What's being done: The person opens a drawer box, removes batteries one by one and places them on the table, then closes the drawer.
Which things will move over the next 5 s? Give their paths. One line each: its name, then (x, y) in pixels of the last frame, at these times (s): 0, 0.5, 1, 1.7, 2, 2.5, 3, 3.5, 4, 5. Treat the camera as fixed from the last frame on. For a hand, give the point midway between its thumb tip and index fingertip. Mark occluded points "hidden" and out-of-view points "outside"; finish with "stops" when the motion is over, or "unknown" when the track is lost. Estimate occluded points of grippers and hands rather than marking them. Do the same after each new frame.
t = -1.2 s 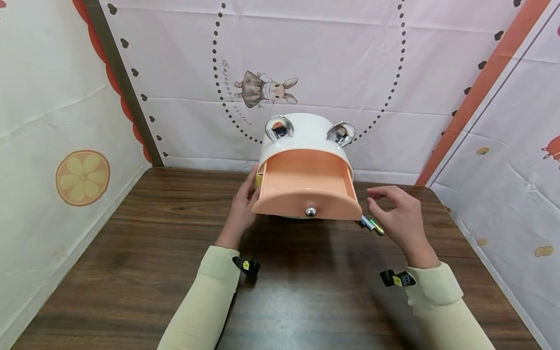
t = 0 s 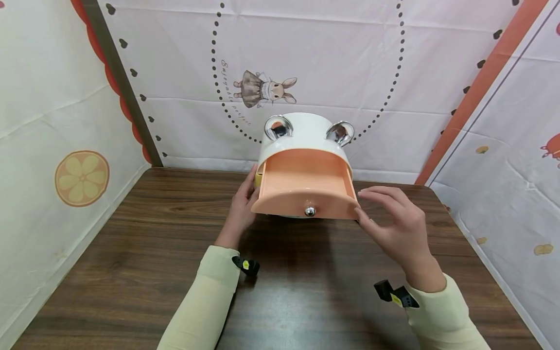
peach drawer with silver knob: (306, 195) (306, 195) (306, 195) (306, 195) (306, 195) (306, 195) (306, 194) (306, 191) (306, 184) (306, 172)
right hand: (355, 203) (346, 213) (331, 219) (316, 218) (311, 217) (306, 217) (302, 215) (303, 210) (303, 201) (302, 187)

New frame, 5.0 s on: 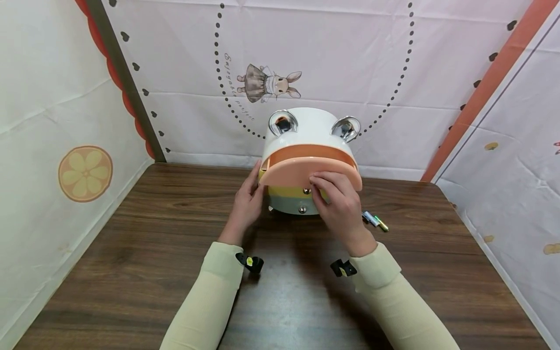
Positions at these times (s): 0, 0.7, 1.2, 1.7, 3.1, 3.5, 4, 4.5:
left hand: (259, 171) (259, 171) (259, 171) (260, 171) (261, 171) (263, 168) (276, 143) (286, 146)
right hand: (307, 184) (306, 175) (306, 169) stops

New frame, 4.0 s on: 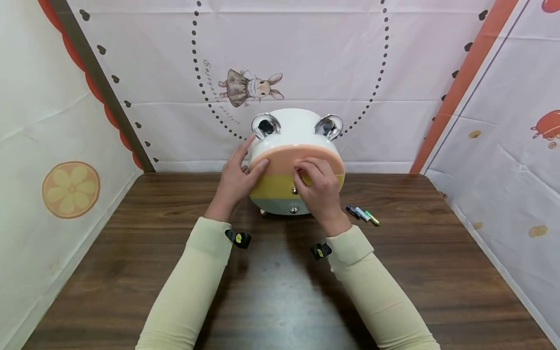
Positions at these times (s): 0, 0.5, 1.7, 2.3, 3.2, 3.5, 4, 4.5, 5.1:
yellow drawer with silver knob: (291, 188) (291, 188) (291, 188) (292, 187) (295, 193) (296, 196) (295, 195) (296, 198) (298, 205)
right hand: (292, 167) (292, 168) (288, 191) (290, 191) (292, 201) (292, 205) (288, 204) (290, 207) (291, 221)

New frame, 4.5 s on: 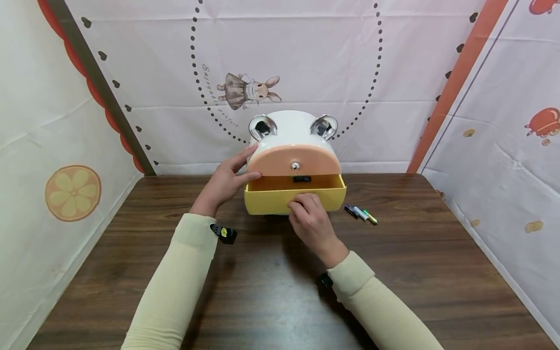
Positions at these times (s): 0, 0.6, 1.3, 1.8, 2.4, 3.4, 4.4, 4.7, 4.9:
yellow drawer with silver knob: (294, 197) (296, 205) (296, 210) stops
right hand: (288, 207) (289, 220) (288, 229) (289, 229) (287, 230) (308, 204) (305, 191) (301, 200) (299, 204)

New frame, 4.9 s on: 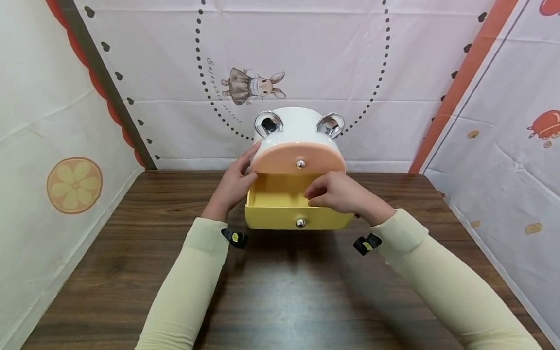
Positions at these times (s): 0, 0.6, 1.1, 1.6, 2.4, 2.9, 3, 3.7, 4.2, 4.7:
light green battery: hidden hidden hidden hidden (305, 206) (314, 201) (316, 199) (332, 190) (341, 188) (360, 184)
right hand: (303, 202) (302, 209) (299, 216) (300, 215) (298, 208) (304, 203) (307, 201) (320, 192) (331, 189) (350, 183)

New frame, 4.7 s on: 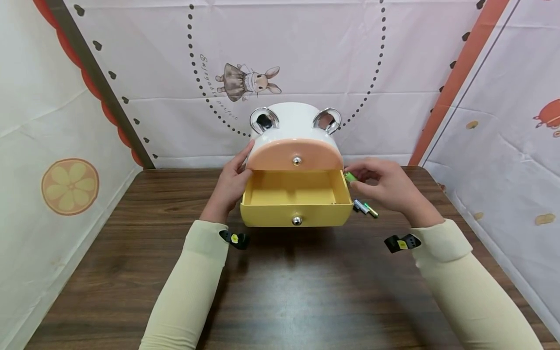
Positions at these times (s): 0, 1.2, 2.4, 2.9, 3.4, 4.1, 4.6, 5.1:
light green battery: (351, 178) (372, 196) (364, 211) (358, 214) (355, 216) (356, 217) (360, 220) (360, 220)
right hand: (346, 178) (370, 197) (362, 213) (357, 215) (355, 217) (356, 217) (358, 211) (356, 198)

